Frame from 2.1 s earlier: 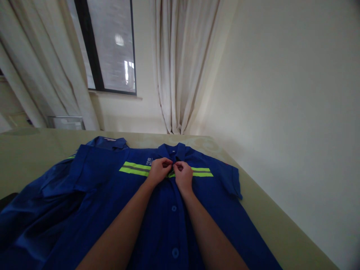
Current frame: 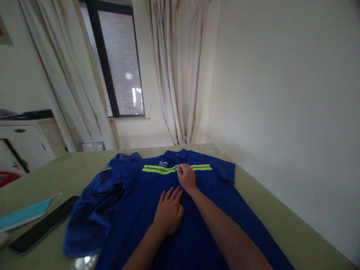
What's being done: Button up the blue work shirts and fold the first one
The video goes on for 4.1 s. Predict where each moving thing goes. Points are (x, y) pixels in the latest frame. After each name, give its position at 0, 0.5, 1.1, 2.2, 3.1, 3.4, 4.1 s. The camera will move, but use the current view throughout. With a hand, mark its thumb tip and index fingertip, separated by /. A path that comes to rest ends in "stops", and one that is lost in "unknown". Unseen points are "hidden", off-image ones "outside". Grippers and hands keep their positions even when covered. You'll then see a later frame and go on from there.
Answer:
dark blue work shirt with wide reflective stripe: (177, 202) (181, 203) (179, 208) (178, 203) (177, 206) (177, 208) (177, 215)
left hand: (181, 206)/(185, 191) (181, 197)/(180, 185) unknown
right hand: (179, 167)/(175, 168) (196, 256)/(190, 220) (235, 177)/(240, 175) (213, 146)/(210, 148) (230, 220)/(225, 203) unknown

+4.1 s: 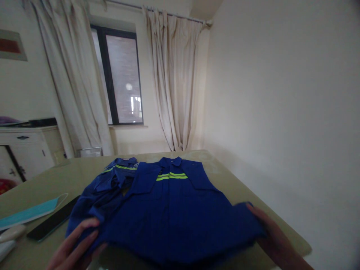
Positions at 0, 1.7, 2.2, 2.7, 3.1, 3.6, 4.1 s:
dark blue work shirt with wide reflective stripe: (170, 208) (177, 190) (197, 187) (185, 188) (186, 193) (181, 196) (179, 197)
right hand: (246, 203)/(237, 207) (161, 190)/(163, 183) unknown

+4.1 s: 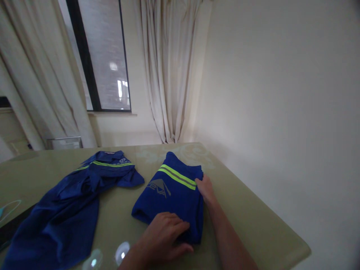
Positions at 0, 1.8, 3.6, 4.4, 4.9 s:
dark blue work shirt with wide reflective stripe: (172, 195) (199, 161) stops
blue work shirt with thin reflective stripe: (74, 199) (130, 210) (165, 246) (139, 196) (128, 203)
right hand: (196, 179)/(195, 175) (172, 186)/(173, 175) (175, 193)/(170, 204) (178, 143)/(178, 134) (175, 227)/(174, 202)

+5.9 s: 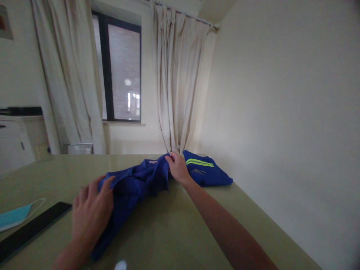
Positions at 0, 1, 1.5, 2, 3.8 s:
blue work shirt with thin reflective stripe: (132, 191) (156, 218) (162, 221) (149, 199) (152, 206)
left hand: (117, 190)/(118, 182) (182, 232)/(184, 214) (150, 239)/(143, 215) unknown
right hand: (166, 158)/(168, 164) (216, 166)/(208, 168) (220, 253)/(212, 216) (172, 222)/(175, 200) (218, 196)/(212, 195)

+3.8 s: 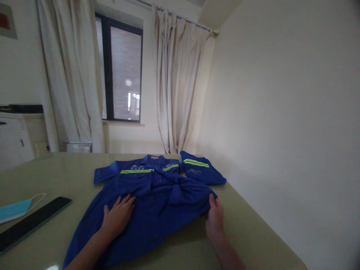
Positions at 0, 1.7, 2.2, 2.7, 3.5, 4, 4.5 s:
blue work shirt with thin reflective stripe: (146, 202) (150, 206) (143, 204) (143, 199) (150, 207) (146, 193) (146, 195)
left hand: (131, 206)/(135, 198) (151, 180)/(155, 174) (156, 201)/(157, 190) (153, 198)/(153, 188) (156, 220)/(151, 205) (139, 199)/(145, 196) (147, 218)/(155, 210)

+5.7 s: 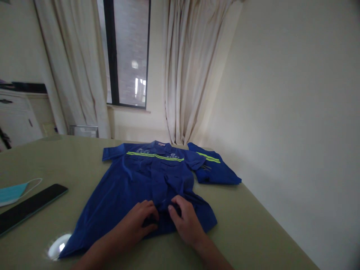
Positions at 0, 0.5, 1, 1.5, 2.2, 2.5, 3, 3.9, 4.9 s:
left hand: (153, 223)/(157, 221) (154, 214)/(161, 218) (154, 211)/(163, 207) (159, 219)/(162, 222) (153, 212)/(160, 210) (154, 209)/(158, 206) (153, 212)/(163, 211) (158, 206)/(153, 203) (159, 205)/(155, 207)
right hand: (170, 208)/(168, 208) (170, 200)/(170, 203) (177, 194)/(177, 195) (169, 210)/(161, 206) (164, 210)/(160, 206) (164, 210)/(158, 205) (163, 210)/(161, 209) (161, 213)/(157, 213) (156, 213)/(155, 216)

